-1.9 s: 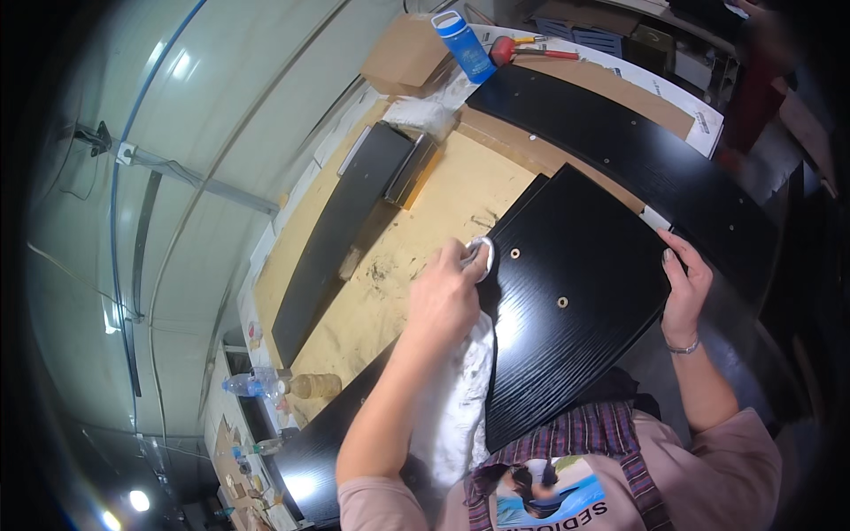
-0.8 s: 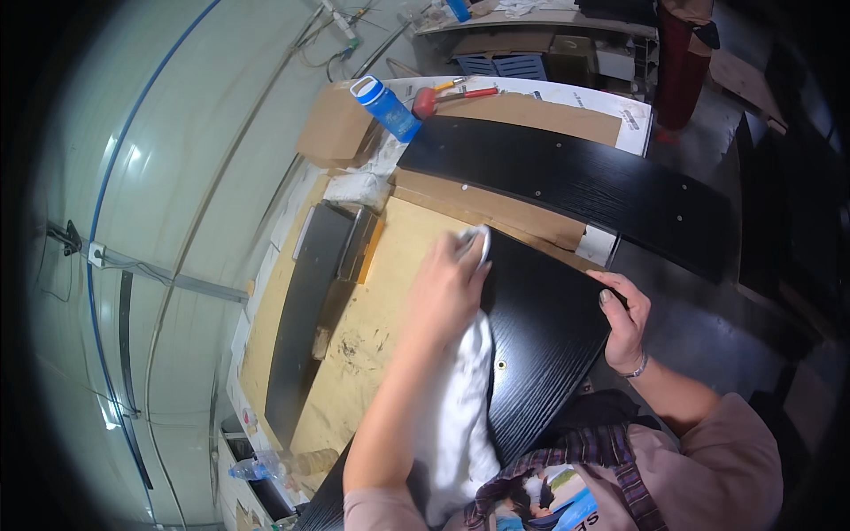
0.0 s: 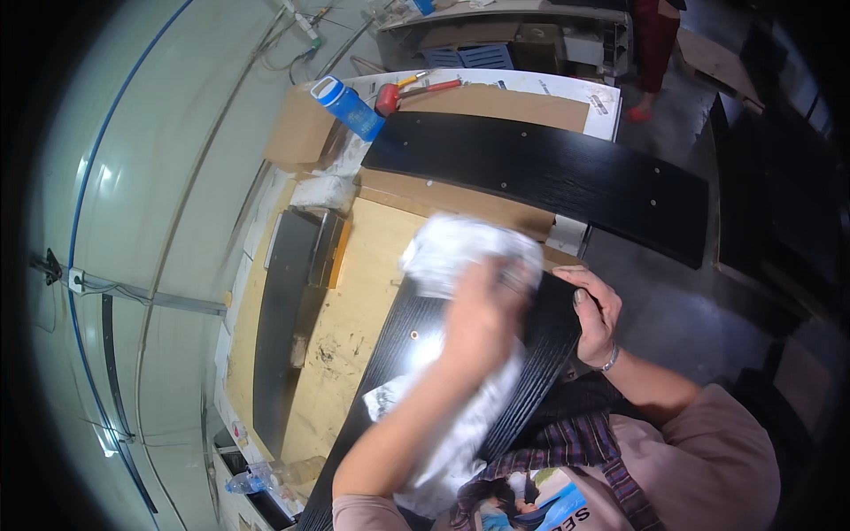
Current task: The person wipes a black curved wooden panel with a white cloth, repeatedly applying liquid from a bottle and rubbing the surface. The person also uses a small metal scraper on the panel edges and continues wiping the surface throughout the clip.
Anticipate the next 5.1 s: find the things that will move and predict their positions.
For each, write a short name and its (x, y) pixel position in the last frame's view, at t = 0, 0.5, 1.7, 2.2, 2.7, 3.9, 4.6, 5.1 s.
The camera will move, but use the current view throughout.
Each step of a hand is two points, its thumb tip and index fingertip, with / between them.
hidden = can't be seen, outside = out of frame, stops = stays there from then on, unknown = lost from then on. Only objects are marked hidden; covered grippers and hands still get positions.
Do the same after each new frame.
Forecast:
white cloth: (471, 285) (488, 286) (477, 292) (478, 335) (375, 505) (399, 504) (384, 503) (378, 472)
black curved wooden panel: (445, 385) (448, 387) (447, 397) (420, 422) (409, 450) (403, 450) (401, 450) (417, 433)
left hand: (511, 300)/(530, 268) (502, 307)/(524, 272) (523, 304)/(540, 276) (560, 388)/(561, 332) (444, 520)/(421, 496) (346, 462)/(333, 442) (341, 444)/(335, 436) (372, 443)/(352, 418)
right hand: (578, 291)/(562, 277) (580, 287)/(563, 275) (575, 289)/(557, 272) (580, 280)/(560, 261) (602, 260)/(574, 241) (601, 258)/(572, 239) (601, 260)/(571, 240) (596, 277)/(574, 252)

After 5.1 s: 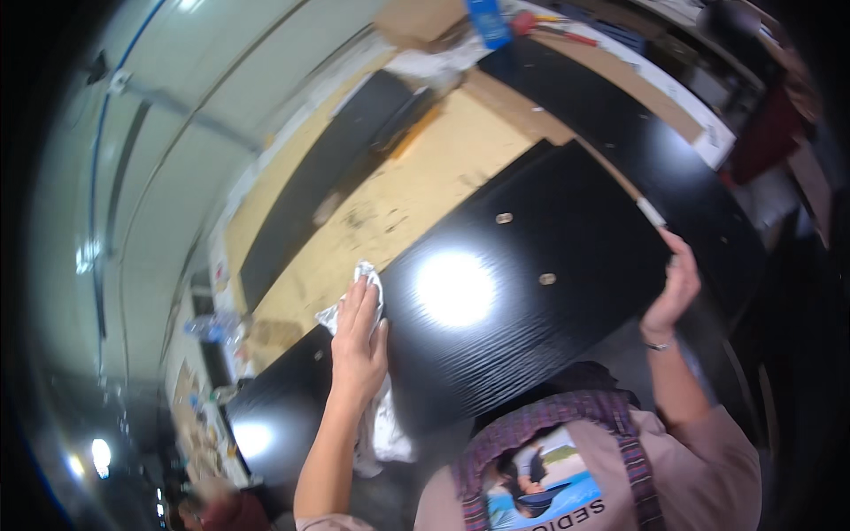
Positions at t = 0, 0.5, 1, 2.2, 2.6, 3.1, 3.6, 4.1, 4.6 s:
white cloth: (372, 358) (619, 243) (533, 279) (442, 446) (448, 472) (531, 458) (723, 342) (662, 242) (642, 237)
black curved wooden panel: (432, 332) (452, 320) (455, 314) (383, 355) (397, 363) (500, 342) (718, 205) (674, 172) (651, 164)
left hand: (380, 324)/(374, 286) (629, 324)/(662, 283) (541, 213)/(563, 179) (397, 434)/(417, 430) (390, 458)/(415, 458) (495, 429)/(507, 437) (731, 297)/(717, 308) (646, 193)/(651, 203) (636, 200)/(621, 201)
right hand: (673, 261)/(662, 230) (670, 262)/(658, 239) (664, 260)/(653, 234) (590, 117)/(604, 125) (652, 128)/(645, 142) (776, 281)/(766, 279) (804, 352)/(798, 346) (782, 280)/(779, 291) (767, 274)/(762, 284)

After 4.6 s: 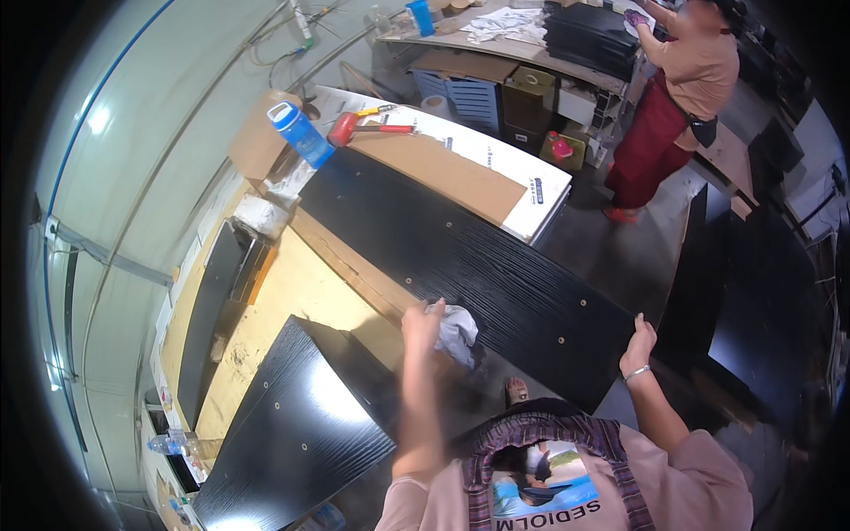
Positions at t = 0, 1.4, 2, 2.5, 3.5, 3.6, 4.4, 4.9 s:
white cloth: (457, 335) (398, 502) (267, 470) (289, 473) (241, 498) (240, 502) outside (215, 522)
black curved wooden panel: (445, 265) (327, 220) stops
black curved wooden panel: (292, 425) (292, 425) (291, 443) (271, 455) (297, 453) (298, 452) (297, 450) (290, 454)
left hand: (440, 303)/(430, 305) (364, 524)/(354, 497) (303, 483)/(277, 462) (315, 490)/(287, 467) (245, 497)/(222, 482) (242, 499)/(220, 485) outside (230, 528)/(210, 512)
right hand: (640, 311)/(633, 326) (591, 296)/(593, 282) (361, 429)/(350, 396) (355, 381)/(328, 366) (324, 502)/(282, 489) (324, 503)/(281, 490) outside/(229, 521) (227, 465)/(228, 452)

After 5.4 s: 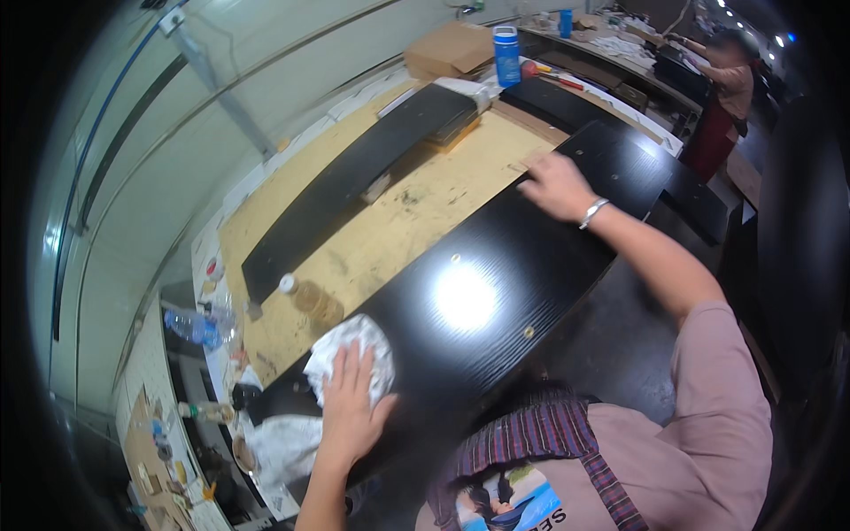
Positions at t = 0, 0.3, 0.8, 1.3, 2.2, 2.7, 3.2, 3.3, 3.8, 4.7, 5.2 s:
white cloth: (332, 385) (400, 300) (558, 151) (589, 149) (376, 309) (307, 442) (317, 421) (320, 420) (331, 415) (309, 461) (292, 457)
black curved wooden panel: (491, 299) (481, 299) (506, 270) (514, 260) (474, 320) (474, 320) (474, 320) (474, 320) (474, 320) (474, 320) (475, 330)
white-capped bottle of yellowish liquid: (312, 300) (312, 300) (312, 300) (312, 300) (312, 300) (314, 287) (298, 310) (300, 316) (275, 300) (307, 318) (307, 318)
left hand: (400, 399)/(375, 348) (453, 326)/(437, 273) (581, 174)/(575, 147) (604, 169)/(607, 153) (315, 325)/(342, 294) (270, 481)/(275, 445) (277, 427)/(293, 403) unknown
right hand: (524, 188)/(529, 173) (616, 144)/(630, 156) (615, 141)/(622, 161) (621, 141)/(622, 161) (569, 125)/(571, 122) (310, 298)/(309, 282) (307, 341)/(297, 333) (307, 351)/(300, 343) (295, 354)/(292, 343) (322, 316)/(337, 296) (344, 345)/(371, 325)

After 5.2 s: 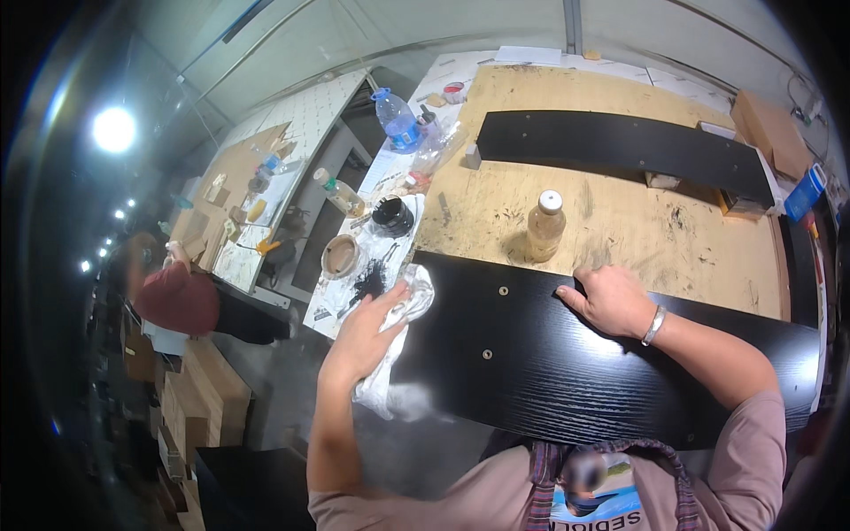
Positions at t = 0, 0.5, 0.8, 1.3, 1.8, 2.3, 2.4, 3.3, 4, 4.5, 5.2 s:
white cloth: (396, 325) (392, 370) (434, 360) (405, 387) (450, 352) (436, 417) (476, 415) (598, 394) (774, 391) (787, 379) (794, 387)
black curved wooden panel: (618, 365) (615, 356) (617, 349) (613, 347) (613, 347) (614, 348) (615, 345) (627, 354) (679, 329) (699, 350) (701, 347)
left hand: (405, 317)/(408, 285) (391, 385)/(392, 351) (461, 389)/(447, 364) (380, 348)/(388, 313) (468, 403)/(495, 374) (461, 431)/(470, 406) (487, 435)/(505, 404) (588, 439)/(634, 419) (770, 398)/(790, 392) (793, 351)/(806, 351) (789, 375)/(800, 379)
right hand: (557, 290)/(587, 295) (554, 287)/(582, 292) (555, 283)/(580, 287) (553, 282)/(579, 287) (554, 280)/(580, 283) (551, 279)/(578, 284) (551, 280)/(577, 284) (638, 297)/(651, 276) (800, 393)/(798, 392) (799, 402)/(798, 392) (800, 403)/(797, 396)

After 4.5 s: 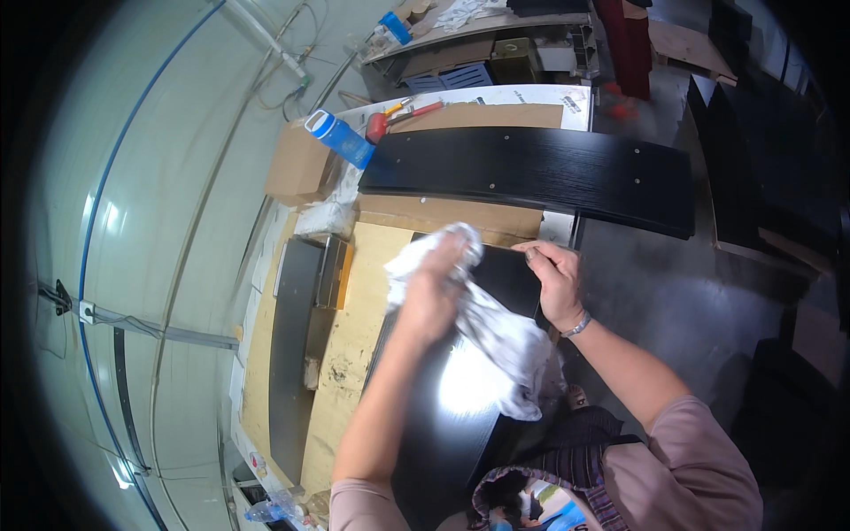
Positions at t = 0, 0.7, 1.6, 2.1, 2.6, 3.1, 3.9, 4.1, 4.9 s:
white cloth: (475, 305) (484, 299) (494, 296) (450, 409) outside outside outside outside outside
black curved wooden panel: (438, 405) (430, 409) (432, 412) (416, 408) (404, 470) stops
left hand: (446, 282)/(456, 239) (469, 304)/(488, 261) (472, 269)/(480, 230) (418, 433)/(434, 390) outside outside outside outside outside
right hand: (528, 251)/(513, 253) (527, 252)/(518, 255) (528, 283)/(526, 255) (524, 274)/(517, 252) (419, 484)/(393, 457) outside outside outside outside

